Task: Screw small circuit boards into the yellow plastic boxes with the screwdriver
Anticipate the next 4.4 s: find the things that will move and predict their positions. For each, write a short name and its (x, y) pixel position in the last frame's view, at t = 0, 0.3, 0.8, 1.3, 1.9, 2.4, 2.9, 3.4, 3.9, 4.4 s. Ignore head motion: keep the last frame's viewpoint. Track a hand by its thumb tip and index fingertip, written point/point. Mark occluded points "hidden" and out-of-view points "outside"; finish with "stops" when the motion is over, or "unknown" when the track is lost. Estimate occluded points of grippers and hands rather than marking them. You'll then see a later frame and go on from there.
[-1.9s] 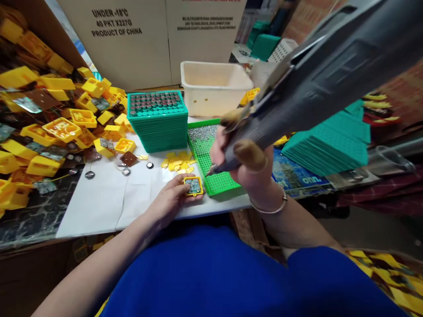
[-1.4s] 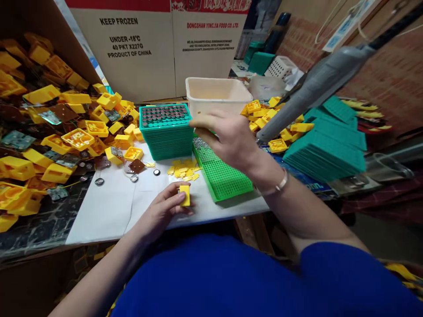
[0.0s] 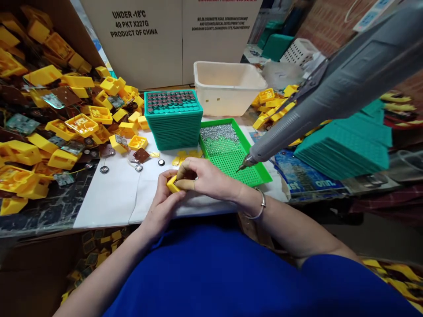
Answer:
yellow plastic box: (174, 184) (178, 188) (173, 186) (173, 184) (166, 196) (168, 190) (183, 190) (190, 188) (193, 193) (198, 187)
left hand: (185, 188)/(177, 173) (180, 184)/(178, 179) (177, 188)/(172, 175) (182, 192)/(176, 176) (167, 188)/(170, 185) (171, 186)/(172, 181) (184, 185)/(187, 179) (196, 190)/(196, 178) (199, 199)/(202, 187) (207, 184)/(202, 179)
right hand: (176, 184)/(180, 183) (186, 111)/(181, 113) (169, 129)/(172, 129) (176, 184)/(177, 184) (177, 159)/(176, 162) (181, 159)/(170, 156) (193, 191)/(195, 188) (195, 186)/(195, 182) (190, 190)/(193, 183) unknown

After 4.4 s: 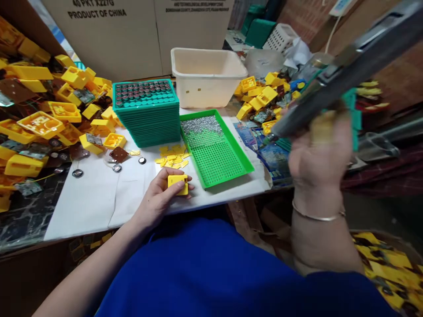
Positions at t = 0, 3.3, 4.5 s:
yellow plastic box: (114, 141) (113, 143) (129, 173)
small circuit board with wired buzzer: (119, 155) (119, 155) (148, 167)
left hand: (186, 182)/(182, 177) (109, 151)/(124, 140) (135, 177)/(137, 174)

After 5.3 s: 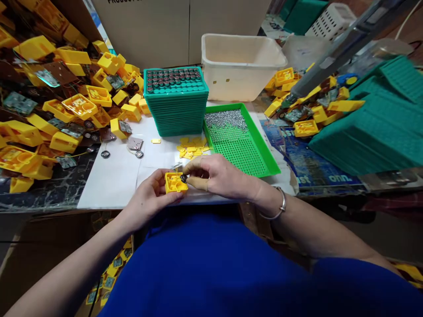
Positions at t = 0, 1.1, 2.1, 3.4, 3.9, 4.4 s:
gray electric screwdriver: (344, 48) (344, 48) (344, 48) (344, 48) (344, 48) (332, 48)
yellow plastic box: (176, 182) (179, 178) (179, 164) (187, 179) (188, 177) (205, 171)
small circuit board with wired buzzer: (178, 168) (190, 164) (188, 188) (186, 178) (188, 177) (204, 171)
left hand: (184, 193)/(177, 177) (189, 182)/(184, 167) (187, 169)/(184, 156) (185, 180)/(194, 167) (188, 176)/(193, 165) (205, 171)/(206, 163)
right hand: (187, 180)/(182, 177) (202, 179)/(195, 166) (195, 200)/(184, 185) (189, 177)/(188, 177) (233, 166)/(233, 153) unknown

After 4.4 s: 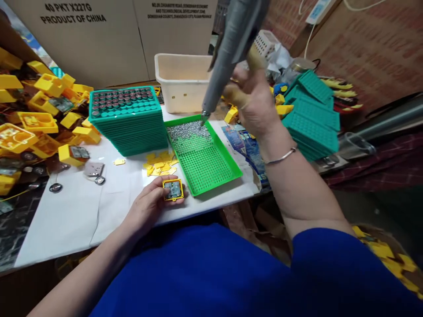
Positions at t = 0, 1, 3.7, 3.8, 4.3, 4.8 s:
gray electric screwdriver: (260, 87) (226, 80) (284, 47) stops
yellow plastic box: (173, 189) (172, 188) (145, 198) (142, 201) (132, 199) (136, 199)
left hand: (172, 191)/(175, 180) (172, 188)/(174, 178) (139, 194)/(149, 186) (139, 197)/(147, 188) (146, 205)/(133, 183) (149, 201)/(142, 184)

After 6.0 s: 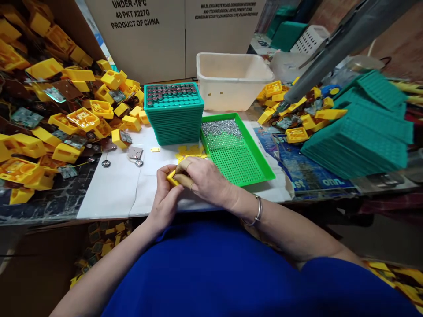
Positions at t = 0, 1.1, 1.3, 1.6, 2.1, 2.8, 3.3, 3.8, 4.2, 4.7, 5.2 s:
gray electric screwdriver: (337, 48) (337, 48) (337, 48) (337, 48) (337, 48) (337, 48) (337, 48) (337, 48) (312, 46) (295, 70) (298, 64)
yellow plastic box: (174, 177) (161, 187) (175, 186) (184, 185) (181, 184) (189, 181) (193, 187) (195, 182) (199, 178) stops
small yellow battery cover: (156, 149) (172, 173) (186, 180) (194, 180) (194, 181) (192, 180) (198, 180) (198, 177) (202, 174) stops
right hand: (175, 176)/(179, 175) (171, 173)/(168, 167) (188, 182)/(189, 180) (194, 180)/(195, 183) (197, 182)/(199, 181) (194, 182)/(194, 180) (190, 189)/(196, 181) (270, 86)/(264, 79) (266, 79)/(263, 84) (250, 93)/(243, 91) (255, 92)/(254, 89)

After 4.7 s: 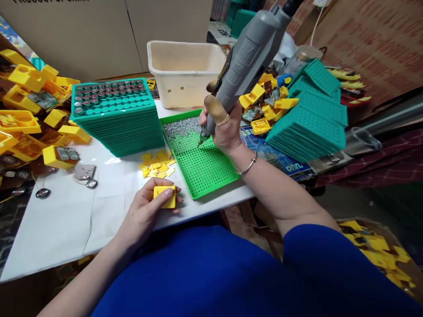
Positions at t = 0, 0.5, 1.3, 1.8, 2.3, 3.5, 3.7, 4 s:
gray electric screwdriver: (243, 66) (243, 60) (211, 86) hidden (275, 118) stops
yellow plastic box: (58, 157) (58, 157) (58, 157) (58, 157) (58, 157) (126, 219) (131, 220) (136, 219)
small circuit board with wired buzzer: (84, 172) (84, 172) (84, 172) (84, 172) (84, 172) (149, 199) (149, 194) (143, 196)
left hand: (175, 189)/(172, 188) (169, 188)/(170, 183) (168, 189)/(170, 182) (165, 193)/(166, 186) (21, 189)/(43, 181) (127, 234)/(130, 206) (134, 241)/(132, 207) (143, 231)/(132, 216)
right hand: (203, 93)/(199, 90) (205, 93)/(208, 88) (149, 157)/(165, 157) (161, 158)/(162, 152) (80, 201)/(76, 196) (167, 207)/(171, 210) (169, 207)/(172, 212) (162, 206)/(162, 206)

